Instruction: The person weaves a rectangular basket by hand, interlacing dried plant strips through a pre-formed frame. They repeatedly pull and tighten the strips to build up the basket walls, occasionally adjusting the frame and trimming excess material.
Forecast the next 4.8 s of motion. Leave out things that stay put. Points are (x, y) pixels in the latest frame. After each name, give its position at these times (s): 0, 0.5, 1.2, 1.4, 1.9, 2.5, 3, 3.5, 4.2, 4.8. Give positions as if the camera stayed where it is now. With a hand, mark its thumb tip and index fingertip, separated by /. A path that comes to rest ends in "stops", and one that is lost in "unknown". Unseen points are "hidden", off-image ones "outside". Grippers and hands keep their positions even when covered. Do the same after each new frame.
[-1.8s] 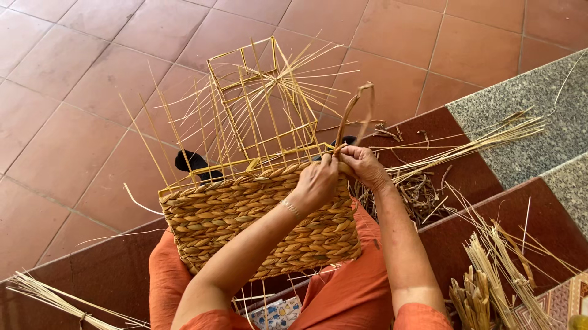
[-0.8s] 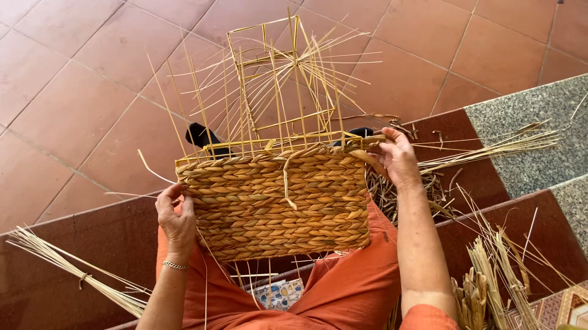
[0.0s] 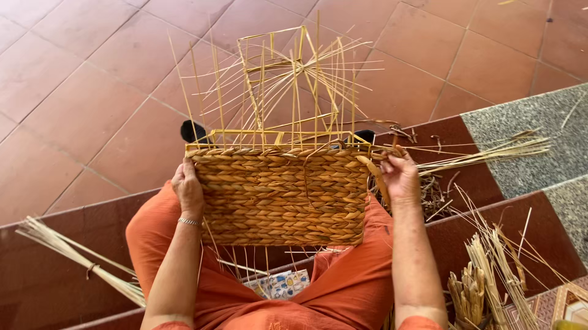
woven rectangular basket: (278, 194) (280, 196) (256, 190) (255, 184) (272, 180) (272, 180) (280, 188) (271, 194) (272, 194) (276, 190)
long dried plant strip: hidden hidden hidden hidden (385, 298) (440, 282) (443, 241) (431, 271) (435, 260) (423, 242)
shorter dried plant strip: (377, 179) (377, 179) (377, 179) (377, 179) (377, 179) (377, 179) (377, 179) (377, 179) (377, 179) (398, 186)
left hand: (186, 159)/(200, 162) (188, 157)/(198, 165) (174, 178)/(156, 156) (192, 174)/(192, 157) (269, 169)/(274, 171) (315, 176)/(319, 173) (368, 150)/(373, 139) (354, 149)/(361, 136) (364, 153)/(364, 140) (365, 172)/(376, 148)
right hand: (390, 155)/(393, 149) (408, 150)/(404, 152) (487, 184)/(484, 185) (463, 239)/(463, 238) (387, 249)/(395, 246) (441, 233)/(443, 231) (408, 150)/(410, 149) (379, 150)/(376, 148) (373, 155)/(374, 153) (378, 176)/(377, 166)

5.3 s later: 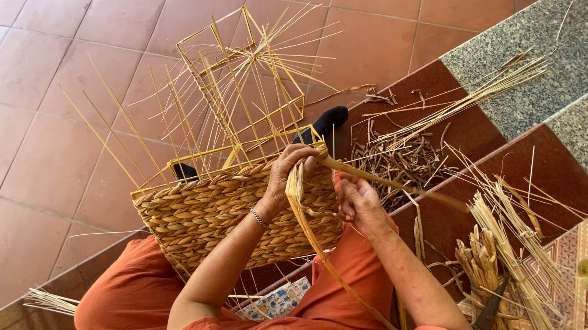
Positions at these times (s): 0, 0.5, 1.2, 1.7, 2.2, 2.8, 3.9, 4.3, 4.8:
woven rectangular basket: (239, 213) (241, 213) (243, 216) (247, 215) (248, 216) (250, 216) (253, 215) (240, 213) (239, 217)
long dried plant strip: (322, 252) (318, 248) (314, 248) (314, 245) (318, 244) (318, 246) (325, 245) (319, 246) (309, 251)
shorter dried plant strip: (395, 183) (402, 81) (321, 104) (326, 126) (318, 134) (232, 102) (219, 174) (259, 190) (230, 221)
left hand: (314, 160)/(316, 152) (307, 157)/(312, 151) (310, 155)/(321, 144) (307, 146)/(307, 148) (293, 160)/(303, 150) (310, 158)/(303, 153) (278, 183)/(269, 193) (262, 195)/(258, 185) (302, 182)/(303, 172)
right hand: (345, 184)/(342, 181) (334, 145)/(332, 150) (331, 144)/(326, 145) (328, 141)/(319, 150) (328, 144)/(327, 148) (328, 142)/(328, 137) (333, 147)/(333, 134) (320, 157)/(313, 144) (322, 151)/(317, 144)

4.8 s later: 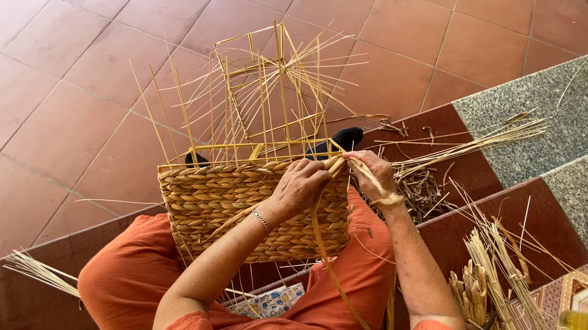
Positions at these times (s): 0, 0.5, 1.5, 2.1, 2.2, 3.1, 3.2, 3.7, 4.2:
long dried plant strip: (323, 252) (333, 256) (344, 239) (329, 230) (319, 213) (146, 212) (213, 179) (220, 187) (220, 180)
shorter dried plant strip: (246, 213) (270, 201) hidden hidden hidden (266, 212) (266, 213) (261, 217) (293, 198)
left hand: (326, 185)/(330, 175) (339, 218)/(351, 202) (326, 151)/(320, 152) (325, 205)/(336, 180) (308, 186)/(311, 159) (214, 182)/(214, 182) (209, 178)/(206, 178) (344, 218)/(335, 176) (277, 213)/(278, 209)
right hand: (349, 160)/(346, 153) (337, 159)/(336, 154) (336, 164)/(334, 158) (326, 160)/(326, 157) (327, 164)/(325, 160) (326, 147)/(327, 149) (325, 146)/(325, 149) (329, 154)/(328, 150) (328, 150)/(329, 144)

